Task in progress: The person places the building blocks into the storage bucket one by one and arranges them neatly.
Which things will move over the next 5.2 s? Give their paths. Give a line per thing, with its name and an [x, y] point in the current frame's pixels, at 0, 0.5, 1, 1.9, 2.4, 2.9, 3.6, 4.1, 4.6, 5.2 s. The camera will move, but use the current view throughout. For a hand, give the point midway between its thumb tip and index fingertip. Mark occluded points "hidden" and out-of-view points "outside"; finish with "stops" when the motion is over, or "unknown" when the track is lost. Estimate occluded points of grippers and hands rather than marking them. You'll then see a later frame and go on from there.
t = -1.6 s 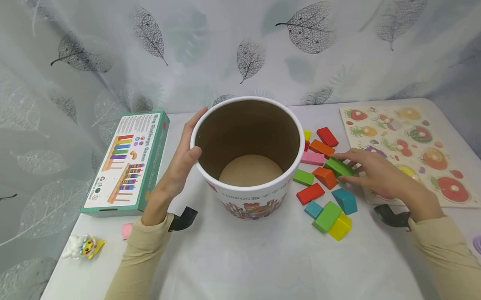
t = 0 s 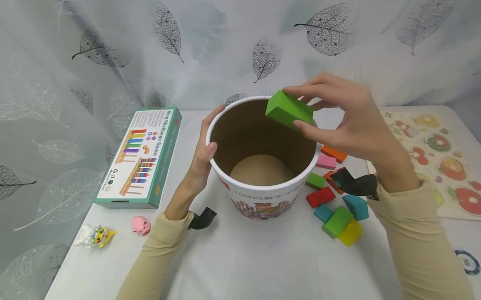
large green block: [289, 111] [261, 181] stops
orange wedge block: [331, 178] [331, 178] [331, 178] [340, 175] [349, 146] [305, 112] [267, 170] stops
teal wedge block: [356, 207] [356, 207] [356, 207] [356, 207] [356, 207] [356, 207] [356, 207] [356, 207] [357, 205] [348, 180]
right hand: [296, 112] [300, 114] [345, 138] [341, 179] [355, 150] [312, 117] [306, 131] [347, 184] [353, 206] [351, 185]

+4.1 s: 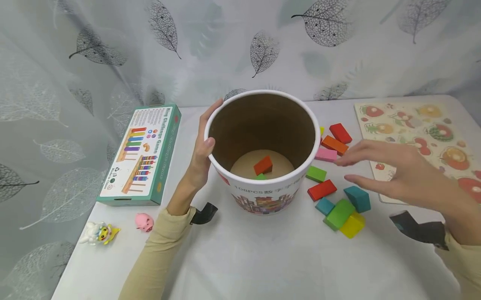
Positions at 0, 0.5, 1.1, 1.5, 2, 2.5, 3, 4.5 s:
teal wedge block: [358, 198] [357, 198] [349, 173] [351, 153] [309, 97] [289, 112] [251, 172] [251, 172]
large green block: [339, 214] [339, 214] [339, 214] [339, 214] [339, 214] [339, 214] [339, 214] [354, 190]
right hand: [346, 177] [353, 199] [352, 178] [357, 155] [323, 103] [305, 115] [338, 134] [347, 198]

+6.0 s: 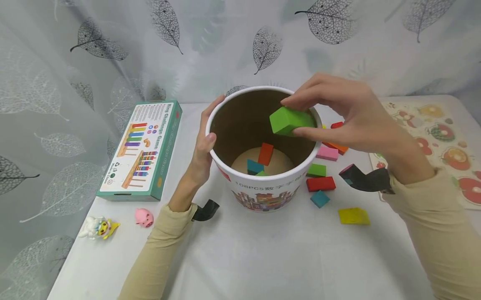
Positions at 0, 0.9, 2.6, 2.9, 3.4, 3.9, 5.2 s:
large green block: [291, 121] [255, 161] stops
yellow wedge block: [353, 216] [353, 216] [304, 105] [295, 108] [280, 169] stops
red rectangular block: [320, 183] [320, 183] [320, 183] [320, 183] [320, 183] [320, 183] [337, 187]
right hand: [297, 122] [355, 180] [310, 110] [303, 112] [321, 108] [342, 145] [333, 192]

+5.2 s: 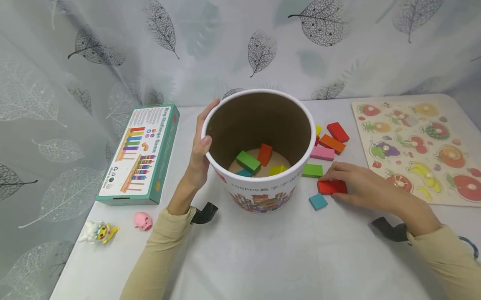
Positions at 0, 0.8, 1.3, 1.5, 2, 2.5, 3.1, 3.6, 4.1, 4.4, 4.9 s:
red rectangular block: [331, 187] [307, 155] [279, 119] [271, 138] [258, 168] stops
small teal square block: [318, 202] [318, 202] [318, 202] [318, 202] [318, 202] [318, 202] [319, 198] [325, 112] [275, 156] hidden hidden

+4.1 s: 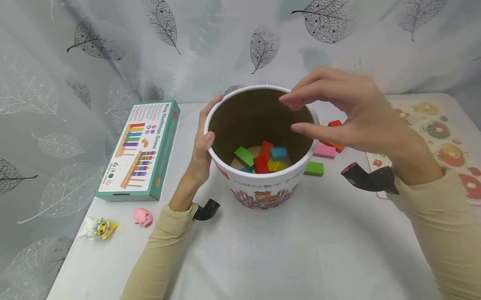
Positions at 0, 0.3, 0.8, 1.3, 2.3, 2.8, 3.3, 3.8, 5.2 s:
green rectangular block: [314, 168] [314, 168] [314, 168] [315, 169] [298, 107] [286, 147] hidden hidden hidden
pink rectangular block: [325, 151] [325, 151] [325, 151] [325, 151] [325, 151] [325, 151] [325, 151] [324, 151] [320, 98]
right hand: [296, 118] [331, 108] [324, 162] [313, 174] [315, 112] [284, 127] [335, 107] [324, 146] [324, 105]

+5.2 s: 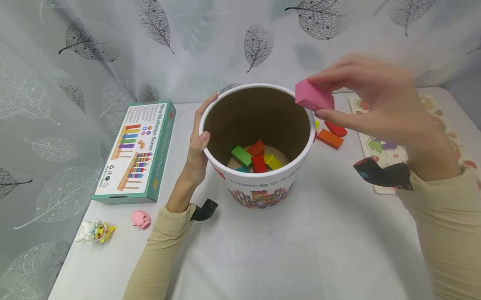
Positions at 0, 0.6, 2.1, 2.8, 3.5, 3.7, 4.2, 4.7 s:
pink rectangular block: [313, 96] [258, 164] stops
orange rectangular block: [330, 139] [330, 139] [329, 139] [345, 112] [274, 115] [274, 113] [275, 132] [275, 163]
right hand: [318, 103] [295, 107] [329, 139] [344, 115] [279, 119] [278, 118] [284, 110] [328, 87]

